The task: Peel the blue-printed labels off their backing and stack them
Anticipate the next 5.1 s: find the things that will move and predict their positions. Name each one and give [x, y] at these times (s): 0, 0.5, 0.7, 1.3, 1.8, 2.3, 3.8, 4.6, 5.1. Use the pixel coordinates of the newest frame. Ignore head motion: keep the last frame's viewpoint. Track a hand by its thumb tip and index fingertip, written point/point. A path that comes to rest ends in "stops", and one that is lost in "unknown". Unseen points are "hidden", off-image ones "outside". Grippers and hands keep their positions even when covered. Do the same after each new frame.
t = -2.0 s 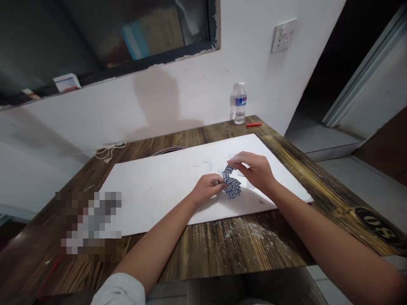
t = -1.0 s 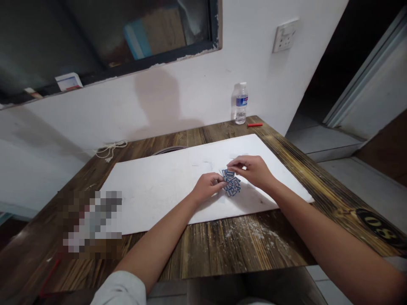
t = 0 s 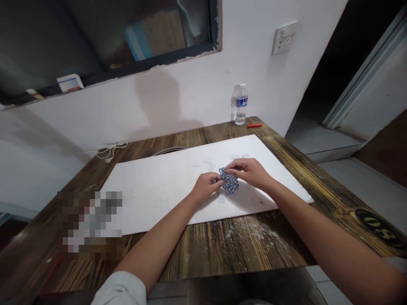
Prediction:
fanned bunch of blue-printed labels: [230, 182] [230, 183] [229, 182] [219, 170] [213, 166] [211, 164] [213, 164] [208, 162] [211, 165]
small blue-printed label: hidden hidden hidden [243, 173] [243, 172] [227, 171] [216, 173] hidden hidden
small blue-printed label: [221, 198] [221, 198] [221, 198] [221, 198] [221, 198] [221, 198] [221, 198] [223, 193] [225, 186]
left hand: [225, 182]/[224, 184] [226, 182]/[224, 185] [226, 182]/[224, 185] [217, 171]/[215, 176] [212, 167]/[210, 173] [210, 166]/[209, 172] [211, 166]/[210, 170] [208, 164]/[207, 167] [210, 165]/[209, 170]
right hand: [226, 171]/[225, 172] [228, 172]/[227, 174] [228, 173]/[227, 175] [241, 176]/[243, 172] [246, 171]/[246, 175] [230, 172]/[230, 173] [216, 176]/[219, 181] [222, 201]/[220, 190] [223, 192]/[224, 183]

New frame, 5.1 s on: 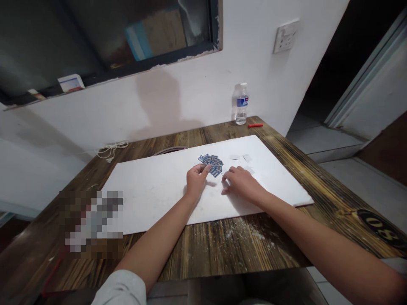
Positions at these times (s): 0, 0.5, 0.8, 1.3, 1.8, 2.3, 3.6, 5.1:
fanned bunch of blue-printed labels: [212, 164] [213, 164] [213, 164] [214, 164] [218, 169] [230, 184] stops
small blue-printed label: [226, 186] [228, 185] [228, 184] [229, 173] [231, 159] [227, 166] [229, 174] hidden
left hand: [211, 165]/[210, 170] [212, 166]/[211, 170] [211, 166]/[210, 170] [211, 166]/[211, 170] [216, 170]/[214, 174] [227, 183]/[223, 186] stops
right hand: [224, 191]/[224, 182] [225, 190]/[227, 183] [226, 189]/[228, 183] [224, 174]/[225, 175] [234, 159]/[234, 158] [231, 164]/[230, 161] [228, 171]/[229, 172] [228, 174]/[229, 173]

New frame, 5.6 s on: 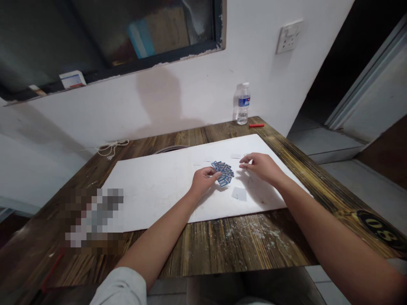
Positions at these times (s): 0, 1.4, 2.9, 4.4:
fanned bunch of blue-printed labels: [223, 172] [214, 164] stops
small blue-printed label: [245, 172] [232, 164] [219, 176] hidden
left hand: [221, 173]/[217, 178] [213, 165]/[212, 170] [217, 167]/[214, 172] [214, 166]/[213, 168]
right hand: [240, 166]/[240, 164] [231, 166]/[232, 166] [219, 173]/[223, 177] [240, 161]/[243, 161]

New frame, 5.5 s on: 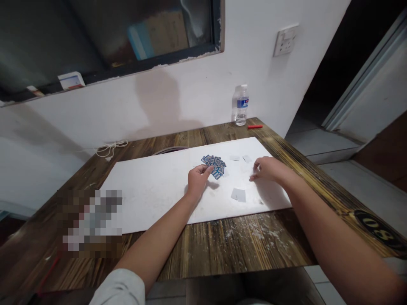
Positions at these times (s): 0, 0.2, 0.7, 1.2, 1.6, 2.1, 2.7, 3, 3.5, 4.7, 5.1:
fanned bunch of blue-printed labels: [215, 165] [215, 165] [216, 166] [217, 167] [218, 167] [220, 170] [230, 180] [231, 182] [231, 182] [219, 169] [219, 169]
small blue-printed label: [255, 175] [254, 175] [253, 175] [247, 174] [245, 173] [236, 167] [233, 171] hidden hidden hidden hidden
left hand: [213, 167]/[212, 170] [213, 167]/[212, 170] [214, 167]/[212, 171] [215, 168]/[213, 171] [215, 169]/[214, 171] [218, 171]/[216, 174] [228, 181]/[225, 183] [228, 182]/[226, 184] [227, 182]/[226, 184] [217, 170]/[215, 174] [217, 170]/[214, 174]
right hand: [252, 179]/[255, 171] [254, 181]/[255, 173] [254, 180]/[252, 174] [253, 177]/[247, 172] [242, 174]/[246, 175] [239, 168]/[236, 165] [230, 170]/[230, 171] [231, 171]/[228, 174] [231, 172]/[224, 169] [238, 198]/[233, 191] [237, 197]/[231, 194]

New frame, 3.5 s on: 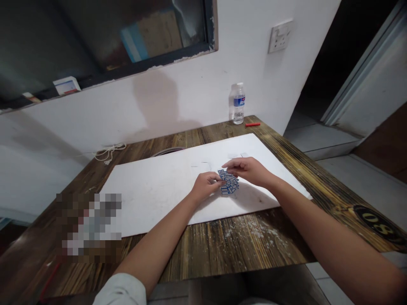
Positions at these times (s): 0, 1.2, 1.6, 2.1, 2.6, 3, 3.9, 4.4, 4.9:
fanned bunch of blue-printed labels: [229, 182] [217, 169] [217, 169] [217, 169] [217, 170] [218, 170] [222, 175] stops
small blue-printed label: [233, 193] [233, 193] [231, 191] [231, 186] [235, 165] [236, 152] [230, 162] [229, 167] [229, 170]
left hand: [225, 182]/[224, 184] [215, 170]/[212, 174] [215, 170]/[212, 174] [215, 170]/[212, 175] [215, 170]/[212, 174] [216, 171]/[213, 174] [219, 174]/[217, 177] stops
right hand: [228, 171]/[222, 169] [237, 197]/[231, 191] [236, 196]/[229, 193] [235, 195]/[237, 194] [232, 168]/[232, 166] [234, 158]/[235, 156] [231, 163]/[232, 162] [231, 166]/[227, 167] [230, 168]/[227, 169]

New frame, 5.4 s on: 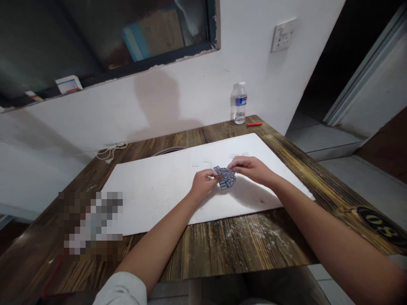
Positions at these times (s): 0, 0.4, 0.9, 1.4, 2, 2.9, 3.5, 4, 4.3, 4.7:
small blue-printed label: hidden hidden hidden hidden [239, 192] [236, 163] [228, 169] [228, 171] hidden hidden
right hand: [231, 169]/[228, 171] [230, 170]/[228, 171] [228, 171]/[227, 170] [229, 169]/[226, 167] [241, 195]/[235, 186] [233, 165]/[232, 165] [230, 169]/[226, 164] [230, 170]/[226, 166] stops

